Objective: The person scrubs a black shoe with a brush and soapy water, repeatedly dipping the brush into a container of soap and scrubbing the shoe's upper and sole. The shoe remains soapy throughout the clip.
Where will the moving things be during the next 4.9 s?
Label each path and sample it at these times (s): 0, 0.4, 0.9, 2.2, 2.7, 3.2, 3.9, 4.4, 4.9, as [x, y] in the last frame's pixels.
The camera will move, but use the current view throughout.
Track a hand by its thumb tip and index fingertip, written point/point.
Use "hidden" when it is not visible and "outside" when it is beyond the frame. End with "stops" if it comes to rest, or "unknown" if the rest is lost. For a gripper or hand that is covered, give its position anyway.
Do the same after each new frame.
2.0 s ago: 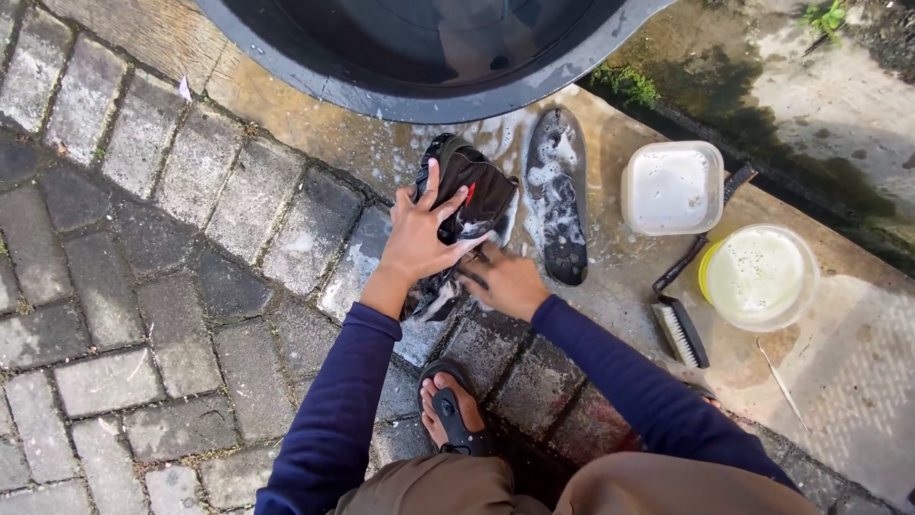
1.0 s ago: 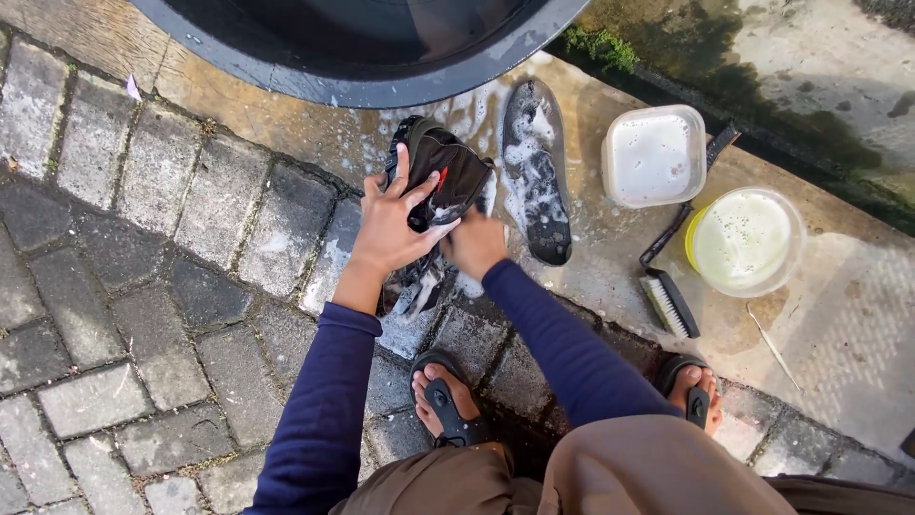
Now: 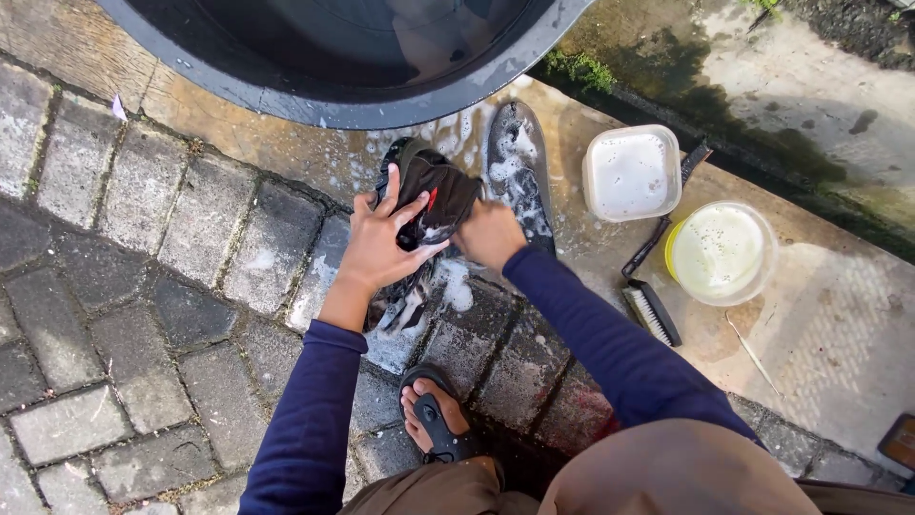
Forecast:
handheld scrubbing brush: hidden hidden hidden [441, 261] [459, 245] [476, 197] [454, 241] [471, 199] hidden
left hand: [434, 244]/[427, 194] [436, 240]/[425, 190] [441, 239]/[420, 179] [435, 241]/[416, 183] [438, 240]/[419, 183] [441, 238]/[420, 186] [434, 234]/[415, 182] [438, 236]/[417, 183] [432, 246]/[410, 171]
right hand: [450, 241]/[464, 247] [453, 230]/[463, 223] [429, 231]/[443, 237] [438, 279]/[427, 258] [449, 263]/[447, 249] [462, 233]/[470, 225] [442, 257]/[447, 249] [455, 238]/[458, 230] [445, 234]/[437, 235]

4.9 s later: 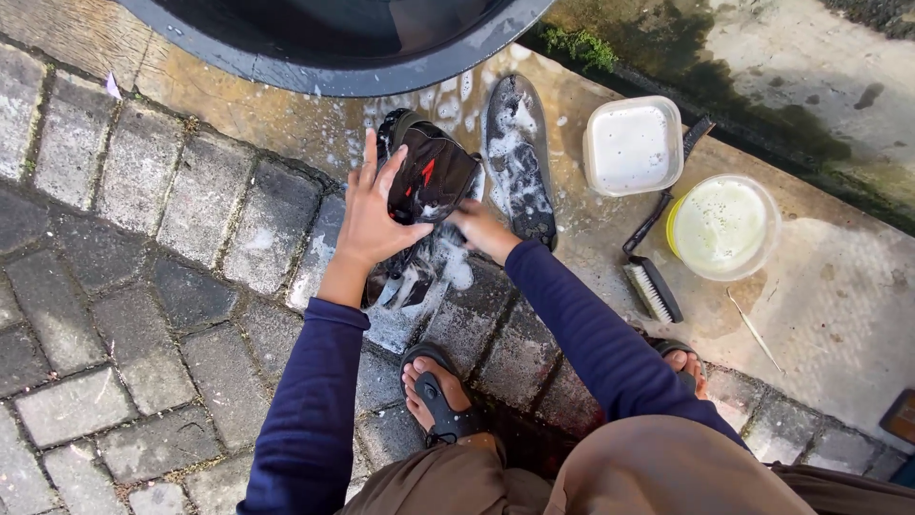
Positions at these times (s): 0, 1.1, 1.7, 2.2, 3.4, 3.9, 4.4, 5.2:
black shoe with red logo: [416, 205] [415, 227] [430, 216] [449, 186] [445, 192] stops
handheld scrubbing brush: hidden hidden [461, 265] [486, 235] [484, 245] [485, 220] hidden hidden
left hand: [430, 226]/[407, 149] [357, 271]/[364, 258] [453, 276]/[417, 243] [487, 251]/[419, 178] [485, 261]/[413, 178] [483, 264]/[413, 178] [479, 262]/[411, 176] [485, 268]/[416, 180]
right hand: [443, 216]/[435, 217] [472, 263]/[459, 227] [453, 287]/[460, 279] [473, 269]/[472, 240] [471, 276]/[479, 267] [475, 243]/[480, 238] [468, 222]/[474, 215] [465, 227]/[471, 218]

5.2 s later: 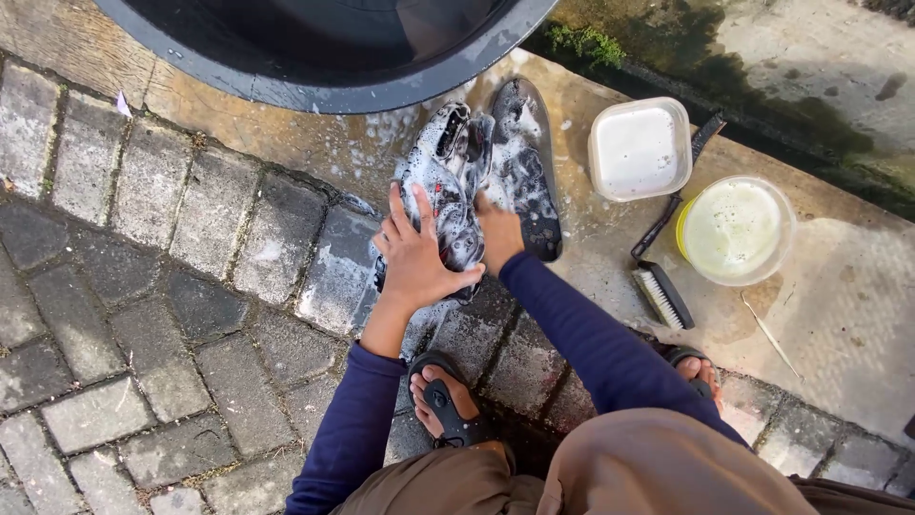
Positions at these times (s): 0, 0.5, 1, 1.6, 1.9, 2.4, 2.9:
handheld scrubbing brush: hidden [490, 233] [485, 241] [559, 259] [645, 170] [582, 191] [472, 246]
left hand: [489, 272]/[417, 186] [486, 268]/[415, 183] [468, 258]/[401, 178] [409, 258]/[404, 209] [428, 251]/[420, 215] [454, 259]/[445, 210] [441, 249]/[441, 202]
right hand: [470, 228]/[476, 218] [472, 268]/[482, 259] [480, 252]/[473, 248] [573, 252]/[562, 232] [636, 178]/[661, 153] [587, 184]/[577, 170] [477, 238]/[492, 206]

